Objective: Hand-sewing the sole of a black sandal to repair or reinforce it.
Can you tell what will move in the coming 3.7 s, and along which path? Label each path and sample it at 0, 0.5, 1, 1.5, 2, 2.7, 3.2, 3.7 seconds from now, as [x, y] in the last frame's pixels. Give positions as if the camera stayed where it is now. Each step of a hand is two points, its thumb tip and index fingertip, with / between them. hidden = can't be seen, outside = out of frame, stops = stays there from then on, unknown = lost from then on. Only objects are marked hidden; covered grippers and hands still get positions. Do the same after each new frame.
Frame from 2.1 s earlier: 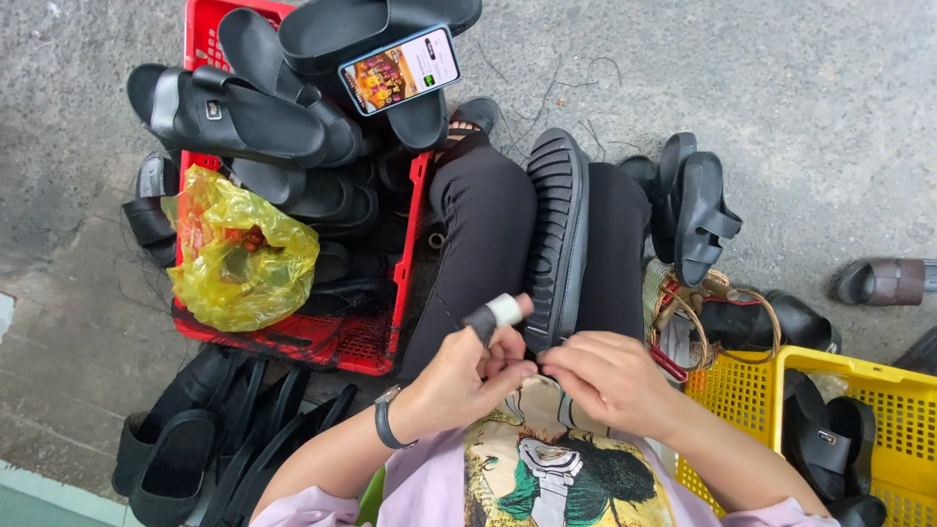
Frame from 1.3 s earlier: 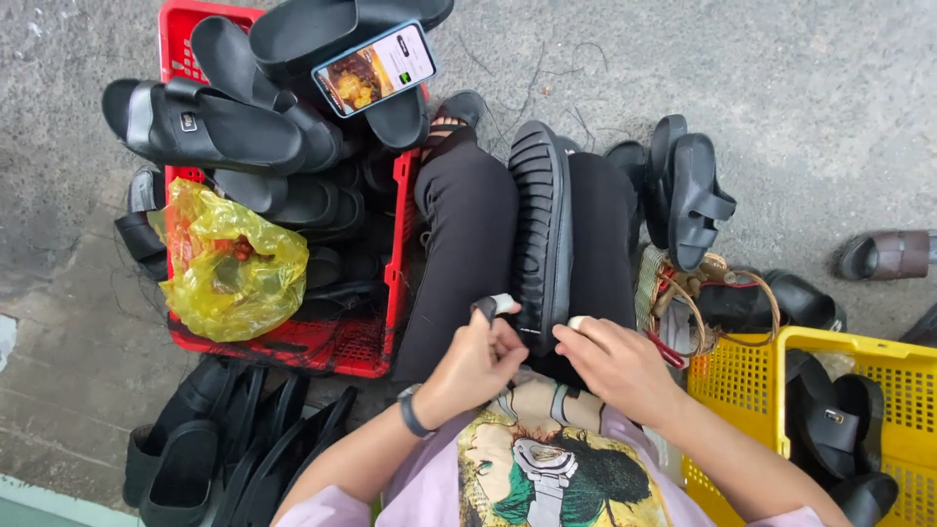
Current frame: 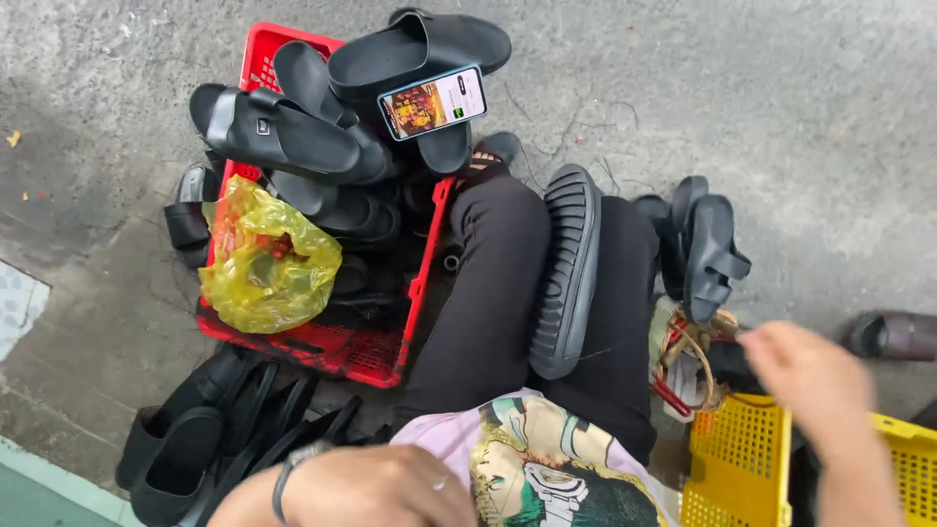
black sandal with ridged sole: [565, 272] [565, 272] [565, 272] [565, 272] [565, 272] [559, 283] [554, 286] [572, 290]
sewing awl: hidden [598, 394] [595, 380] [593, 381] [608, 375] [633, 364] [614, 371] hidden
left hand: [443, 477]/[437, 479] [411, 323]/[399, 291] [431, 178]/[432, 160] [430, 181]/[433, 167] [545, 330]/[553, 299] [581, 376]/[584, 320] [567, 382]/[573, 312] [573, 379]/[561, 313]
right hand: [769, 342]/[776, 325] [589, 398]/[582, 375] [570, 386]/[571, 367] [572, 388]/[570, 367] [614, 385]/[606, 374] [630, 371]/[599, 347] [616, 379]/[582, 350] [585, 373]/[581, 352]

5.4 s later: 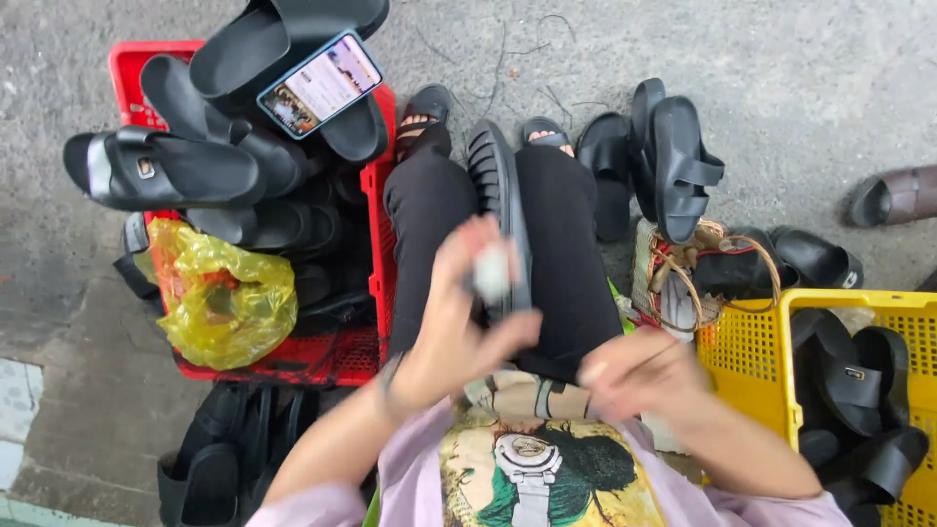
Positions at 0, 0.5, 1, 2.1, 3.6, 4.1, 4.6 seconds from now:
black sandal with ridged sole: [499, 231] [511, 281] [518, 285] [519, 281] [516, 273] [514, 275] [502, 278]
sewing awl: hidden hidden [587, 411] [555, 366] [551, 368] stops
black sewing thread: hidden hidden [582, 364] hidden [427, 353] [447, 341] [471, 325]
left hand: [532, 323]/[515, 264] [532, 320]/[530, 266] [502, 395]/[490, 400] [481, 359]/[474, 318] [509, 406]/[498, 406] [505, 381]/[490, 378] [458, 256]/[456, 295]
right hand: [607, 397]/[605, 391] [876, 302]/[888, 296] [570, 410]/[554, 402] [564, 378]/[529, 357] [578, 388]/[556, 368] [583, 378]/[565, 332] [555, 377]/[541, 359]

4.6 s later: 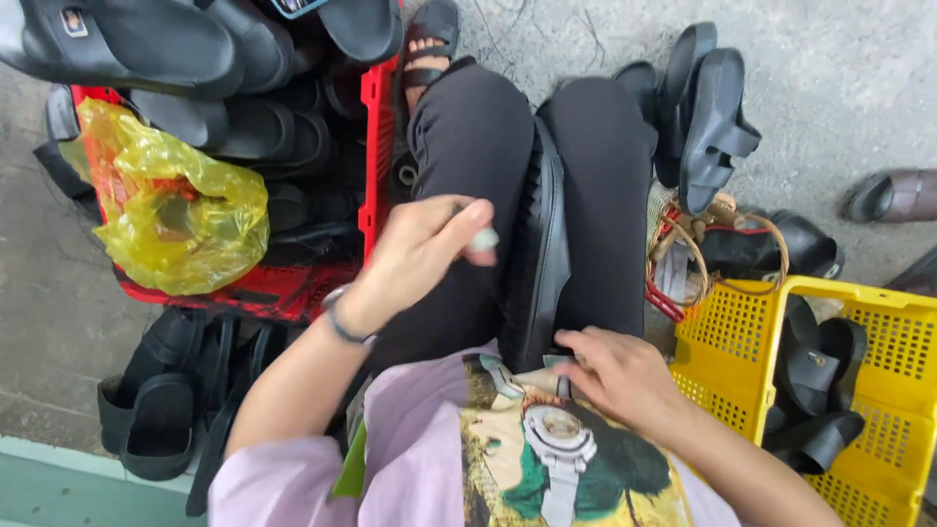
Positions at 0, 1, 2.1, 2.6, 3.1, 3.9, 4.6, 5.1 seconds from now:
sewing awl: [568, 359] [549, 341] [583, 344] [577, 353] [574, 336] [563, 334] [651, 325] [870, 236]
black sewing thread: [495, 300] [405, 313] hidden [498, 302] hidden hidden [417, 309] [584, 325]
left hand: [489, 216]/[479, 263] [505, 349]/[511, 334] [522, 354]/[503, 352] [477, 220]/[473, 274] [530, 344]/[497, 316] [515, 350]/[500, 317] [534, 355]/[525, 332] [517, 369]/[495, 369]
right hand: [568, 362]/[553, 342] [548, 348]/[545, 327] [607, 364]/[587, 314] [566, 360]/[551, 341] [576, 351]/[545, 329] [569, 351]/[529, 324] [638, 346]/[589, 321] [775, 294]/[775, 274]

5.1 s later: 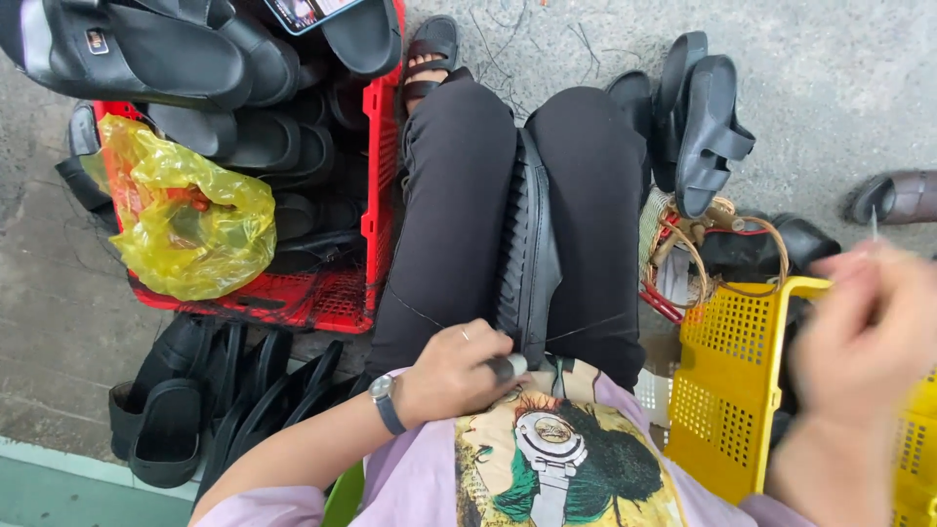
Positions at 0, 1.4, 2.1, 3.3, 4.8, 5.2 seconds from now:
sewing awl: [876, 242] [570, 332] [579, 331] [549, 332] [573, 347] [581, 328]
black sewing thread: [586, 328] hidden [413, 312] [403, 310] hidden hidden
left hand: [518, 372]/[496, 371] [523, 341]/[501, 294] [504, 344]/[505, 316] [510, 340]/[510, 321] [480, 200]/[475, 251] [529, 338]/[502, 297]
right hand: [779, 299]/[778, 279] [571, 342]/[541, 312] [584, 349]/[578, 346] [550, 348]/[551, 322] [572, 349]/[555, 328] [583, 344]/[548, 318]

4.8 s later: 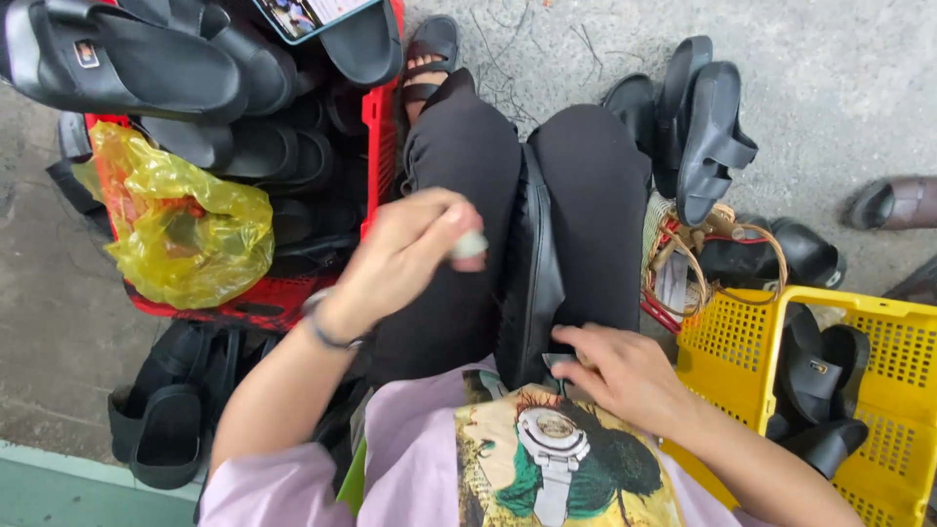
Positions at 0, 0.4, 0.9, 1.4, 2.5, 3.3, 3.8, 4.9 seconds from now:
black sandal with ridged sole: [530, 265] [525, 268] [523, 280] [529, 282] [531, 280] [531, 287] stops
sewing awl: [568, 359] [576, 340] [544, 352] [552, 354] [600, 346] [613, 345] hidden [569, 362]
black sewing thread: hidden hidden hidden [400, 331] [434, 329] [570, 370] [427, 309] [494, 315]
left hand: [474, 217]/[470, 267] [524, 351]/[497, 311] [531, 381]/[505, 324] [504, 350]/[510, 335] [551, 379]/[559, 361] [506, 378]/[497, 371] [538, 332]/[549, 352] [465, 232]/[467, 267]
right hand: [567, 361]/[550, 340] [579, 356]/[543, 330] [551, 372]/[540, 353] [548, 361]/[552, 342] [611, 366]/[601, 349] [650, 356]/[641, 312] [708, 325]/[704, 293] [575, 368]/[547, 345]

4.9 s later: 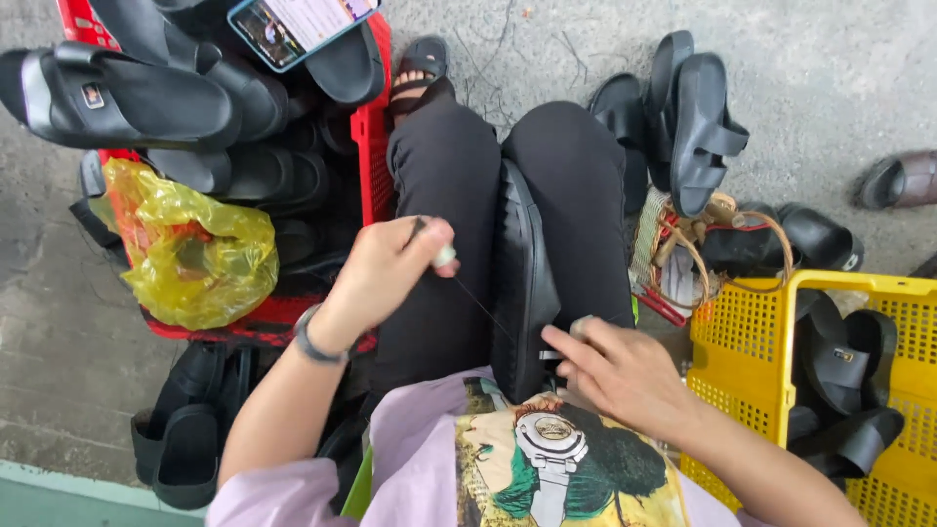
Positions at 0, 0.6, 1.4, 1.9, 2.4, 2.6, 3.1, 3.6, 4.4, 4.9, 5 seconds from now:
black sandal with ridged sole: [521, 280] [523, 273] [520, 259] [522, 266] [519, 270] [519, 270] [519, 266] [522, 267] [513, 262] [524, 269] [524, 265]
sewing awl: [564, 353] [543, 336] [623, 349] [609, 362] [595, 375] [578, 357] [577, 325] [546, 326] [579, 346] [711, 269] [601, 327]
black sewing thread: [483, 307] [454, 311] [422, 315] [581, 318] [498, 339] [496, 305] hidden hidden [421, 314] [584, 277] [560, 337]
left hand: [449, 227]/[455, 262] [527, 362]/[517, 274] [533, 354]/[546, 323] [527, 368]/[511, 368] [495, 312]/[518, 302] [456, 188]/[493, 227] [521, 346]/[507, 267] [520, 358]/[500, 302] [526, 352]/[529, 348] [519, 356]/[501, 314] [512, 354]/[485, 332]
right hand: [570, 358]/[541, 336] [552, 359]/[531, 323] [630, 364]/[603, 344] [750, 267]/[761, 232] [587, 385]/[567, 363] [567, 348]/[548, 341] [580, 336]/[539, 315] [551, 342]/[547, 322] [603, 361]/[572, 337] [732, 298]/[724, 282] [624, 340]/[624, 298]

